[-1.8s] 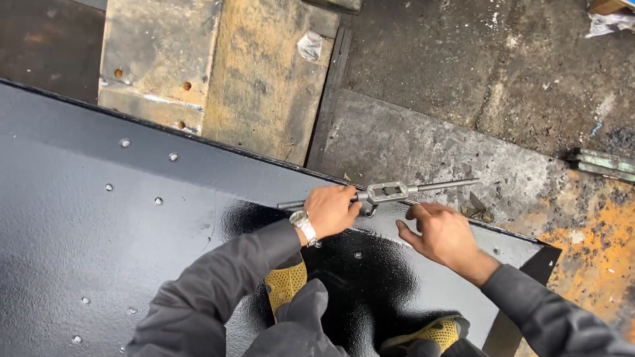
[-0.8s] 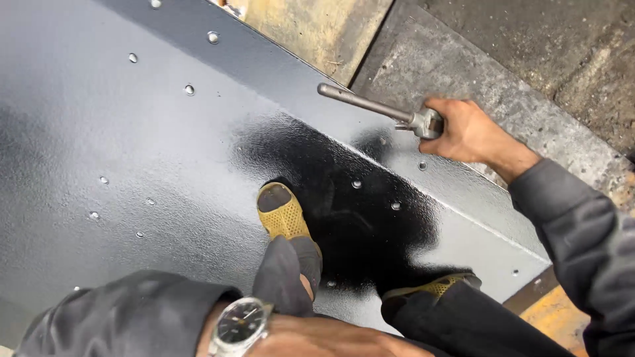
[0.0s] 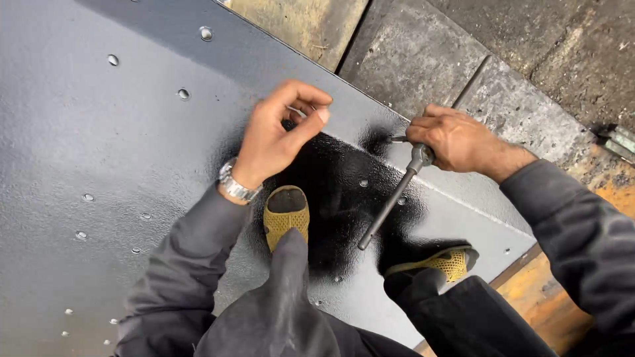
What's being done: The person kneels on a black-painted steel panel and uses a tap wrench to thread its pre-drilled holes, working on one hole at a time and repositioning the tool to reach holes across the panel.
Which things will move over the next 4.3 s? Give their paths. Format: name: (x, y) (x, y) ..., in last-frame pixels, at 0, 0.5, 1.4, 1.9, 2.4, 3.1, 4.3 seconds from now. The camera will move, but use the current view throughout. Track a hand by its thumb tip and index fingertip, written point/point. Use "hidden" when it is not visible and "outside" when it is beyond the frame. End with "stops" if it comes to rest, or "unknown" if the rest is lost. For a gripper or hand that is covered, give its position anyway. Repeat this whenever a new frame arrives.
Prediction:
steel tap wrench with tap: (424, 152) (429, 137) (435, 147) (424, 149) (419, 155) (430, 159) (430, 149)
left hand: (324, 116)/(325, 106) (324, 135)/(322, 130) (327, 132)/(326, 131) (418, 204)/(418, 219) (375, 195)/(404, 219) (418, 197)/(420, 221) (356, 127)/(349, 103)
right hand: (429, 155)/(417, 146) (428, 147)/(412, 145) (413, 138)/(419, 142) (426, 150)/(447, 107) (425, 172)/(409, 156) (442, 167)/(417, 122) (477, 167)/(495, 164)

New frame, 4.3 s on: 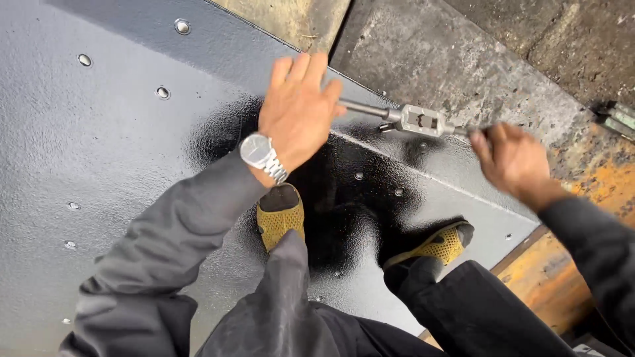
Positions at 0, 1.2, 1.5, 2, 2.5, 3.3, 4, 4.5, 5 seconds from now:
steel tap wrench with tap: (422, 121) (421, 106) (442, 122) (425, 169) (410, 185) (404, 183) (383, 173) (406, 200) (415, 205)
left hand: (345, 102)/(337, 78) (314, 65)/(307, 54) (366, 107)/(360, 97) (380, 288)/(363, 272) (392, 198)/(384, 177) (367, 243)/(361, 226) stops
right hand: (468, 142)/(487, 139) (412, 21)/(413, 11) (497, 150)/(503, 144) (426, 125)/(431, 97) (323, 192)/(308, 203) (443, 169)/(448, 192) (321, 108)/(301, 102) (435, 160)/(441, 154) (398, 233)/(393, 228)

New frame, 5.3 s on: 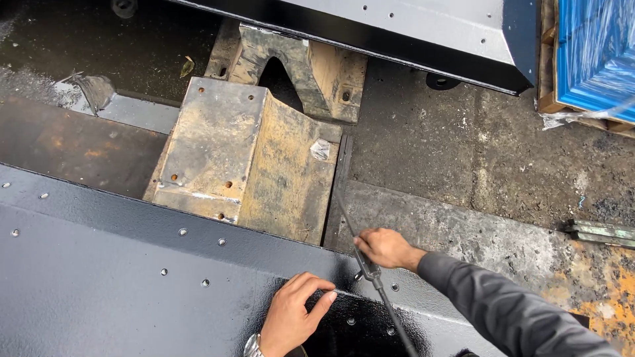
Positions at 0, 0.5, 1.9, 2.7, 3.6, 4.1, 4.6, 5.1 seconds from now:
steel tap wrench with tap: (368, 263) (364, 264) (358, 259) (374, 272) (371, 260) (377, 264) (413, 258) (410, 249)
left hand: (333, 295)/(328, 288) (332, 284)/(327, 279) (379, 299)/(367, 297) (360, 247)/(371, 236) (341, 260)/(330, 262) (351, 275)/(352, 272) (365, 264)/(360, 264) (347, 260)/(350, 247)
right hand: (356, 245)/(365, 247) (362, 257)/(388, 262) (365, 276)/(359, 252) (371, 287)/(370, 286) (374, 282)/(367, 250) (372, 281)/(366, 273) (416, 269)/(406, 260) (412, 253)/(405, 246)

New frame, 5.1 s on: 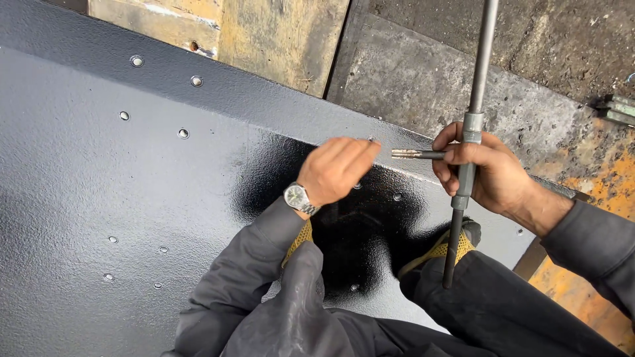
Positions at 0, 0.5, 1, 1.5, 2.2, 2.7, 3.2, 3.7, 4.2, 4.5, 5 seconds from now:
steel tap wrench with tap: (468, 157) (440, 202) (411, 235) (401, 234) (397, 234) (389, 235) (394, 227) (400, 220) (407, 184) (399, 225) (421, 225)
left hand: (366, 159)/(375, 144) (277, 116)/(271, 104) (296, 141)/(287, 121) (350, 210)/(351, 179) (365, 240)/(375, 221) (366, 224)/(366, 210) (365, 215)/(364, 208) (360, 195)/(356, 190) (257, 135)/(249, 118) (255, 135)/(251, 117) (261, 115)/(255, 97)
right hand: (450, 157)/(439, 146) (436, 212)/(417, 172) (417, 241)/(403, 211) (401, 231)/(396, 221) (398, 232)/(395, 221) (396, 236)/(373, 217) (399, 241)/(377, 207) (406, 231)/(377, 194) (414, 185)/(406, 158) (408, 221)/(401, 204) (408, 236)/(422, 219)

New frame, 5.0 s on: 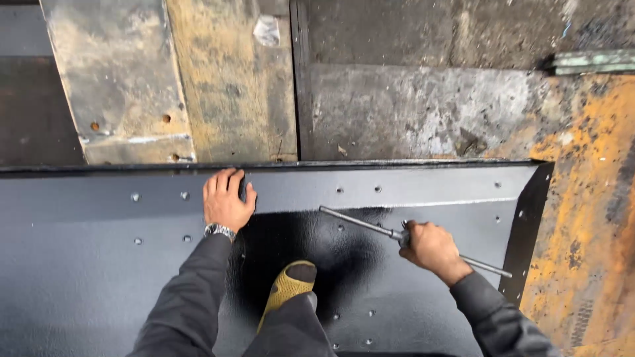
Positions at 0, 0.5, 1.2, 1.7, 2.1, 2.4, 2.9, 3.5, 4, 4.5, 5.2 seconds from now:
steel tap wrench with tap: (411, 239) (356, 244) (354, 233) (352, 227) (343, 230) (350, 213) (353, 222) (353, 220) (334, 220) (352, 224) (343, 218)
left hand: (250, 188)/(241, 175) (190, 234)/(174, 215) (158, 273)/(139, 256) (157, 273)/(137, 257) (157, 269)/(137, 254) (154, 268)/(135, 252) (155, 267)/(135, 252) (155, 269)/(137, 256) (147, 268)/(127, 257) (152, 265)/(133, 252) (155, 263)/(137, 250)
right hand: (402, 252)/(411, 234) (353, 254)/(347, 222) (347, 235)/(345, 224) (340, 213)/(346, 214) (343, 243)/(332, 224) (329, 219)/(346, 210) (376, 227)/(393, 223) (337, 174)/(358, 171) (315, 163)/(287, 159) (358, 240)/(357, 256) (299, 167)/(313, 165)

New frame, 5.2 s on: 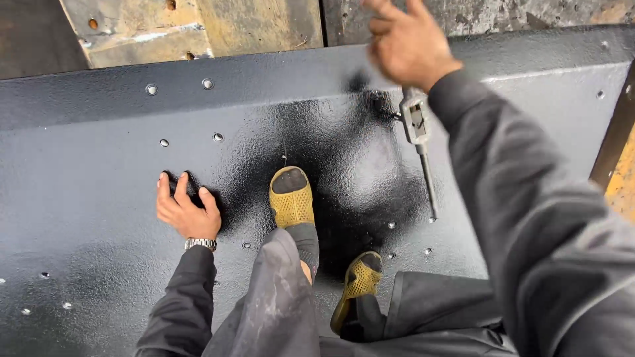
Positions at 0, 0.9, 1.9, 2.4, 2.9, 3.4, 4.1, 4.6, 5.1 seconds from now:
steel tap wrench with tap: (416, 120) (410, 129) (409, 137) (411, 141) (403, 144) (410, 140) (465, 139) (473, 135) (467, 127)
left hand: (202, 192)/(182, 178) (192, 201)/(171, 188) (193, 198)/(174, 186) (195, 199)/(176, 187) (197, 200)/(179, 187) (196, 201)/(177, 188) (197, 198)/(178, 186) (231, 188)/(217, 170) (311, 153)/(306, 131)
right hand: (360, 57)/(375, 56) (429, 163)/(443, 170) (389, 178)/(392, 168) (393, 166)/(403, 171) (401, 146)/(399, 132) (408, 159)/(420, 123) (454, 145)/(451, 138) (475, 144)/(453, 116) (459, 129)/(449, 122)

